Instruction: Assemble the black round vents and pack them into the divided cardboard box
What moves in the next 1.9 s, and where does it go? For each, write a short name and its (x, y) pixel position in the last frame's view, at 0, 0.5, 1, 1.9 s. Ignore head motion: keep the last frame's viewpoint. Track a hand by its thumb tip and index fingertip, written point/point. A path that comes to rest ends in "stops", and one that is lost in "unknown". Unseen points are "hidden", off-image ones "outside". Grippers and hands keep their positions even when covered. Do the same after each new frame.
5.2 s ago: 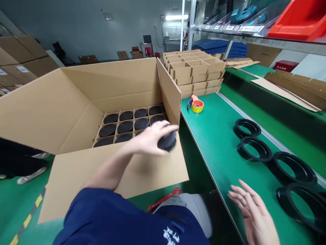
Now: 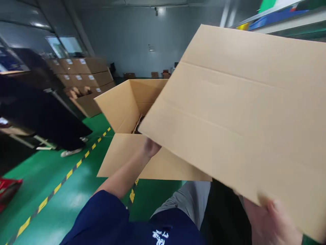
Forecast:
flat cardboard sheet: (239, 116) (153, 70) (158, 94) (162, 116)
left hand: (161, 127)/(168, 129) (142, 137)/(145, 134) stops

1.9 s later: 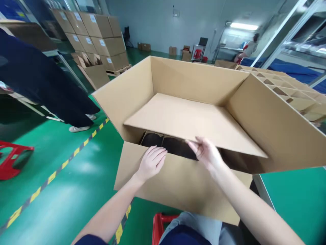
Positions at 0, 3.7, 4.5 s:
flat cardboard sheet: (191, 122) (222, 135) (222, 135)
cardboard divider grid: (285, 88) (177, 119) (183, 125)
left hand: (163, 157)/(169, 153) (135, 82)/(136, 81) (153, 107)/(147, 102)
right hand: (195, 136)/(199, 136) (231, 137)/(230, 136) (225, 140)/(226, 139)

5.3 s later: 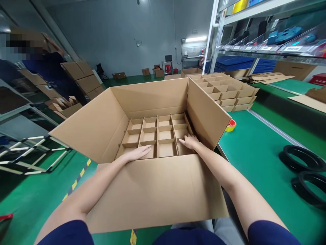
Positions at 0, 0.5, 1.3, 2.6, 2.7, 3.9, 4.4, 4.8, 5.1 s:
flat cardboard sheet: (162, 136) (162, 136) (162, 136) (162, 136) (162, 136) (162, 136) (168, 139) (173, 141) (176, 143)
cardboard divider grid: (157, 136) (157, 138) (155, 137) (161, 135) (160, 136) (166, 132) (166, 133) stops
left hand: (151, 150)/(151, 146) (149, 151)/(147, 145) (188, 119)/(186, 116) (178, 152)/(178, 146) (174, 158)/(174, 154) (199, 157)/(200, 153) unknown
right hand: (179, 140)/(185, 136) (180, 139)/(186, 134) (235, 175)/(233, 161) (239, 177)/(236, 166) (237, 178)/(235, 165) (240, 179)/(238, 163) (245, 186)/(241, 168) (241, 184)/(233, 174) (189, 150)/(186, 145)

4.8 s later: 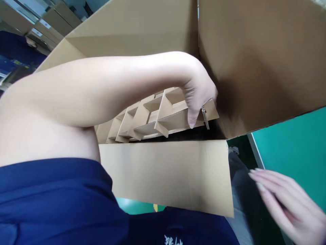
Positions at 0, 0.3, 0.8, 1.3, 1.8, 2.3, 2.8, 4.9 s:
flat cardboard sheet: (160, 124) (160, 130) (154, 116) (156, 109) (155, 118) (153, 110) (157, 109) hidden
cardboard divider grid: (156, 110) (155, 111) (158, 95) (156, 94) (161, 105) (147, 108) (150, 112) (227, 115)
right hand: (261, 190)/(250, 177) (184, 138)/(182, 128) (169, 112)/(169, 108) (165, 106)/(166, 102) (172, 119)/(175, 112) (171, 120)/(166, 125) (184, 146)/(181, 138) (293, 199)/(291, 189)

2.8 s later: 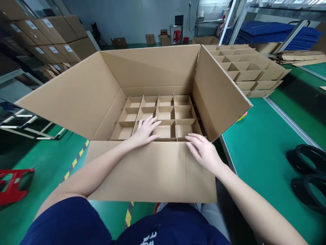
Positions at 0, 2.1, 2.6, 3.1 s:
cardboard divider grid: (157, 119) (217, 125) hidden hidden
left hand: (160, 135)/(161, 122) (211, 164)/(231, 184) unknown
right hand: (187, 146)/(183, 141) (258, 191)/(256, 184) (260, 190)/(259, 184) unknown

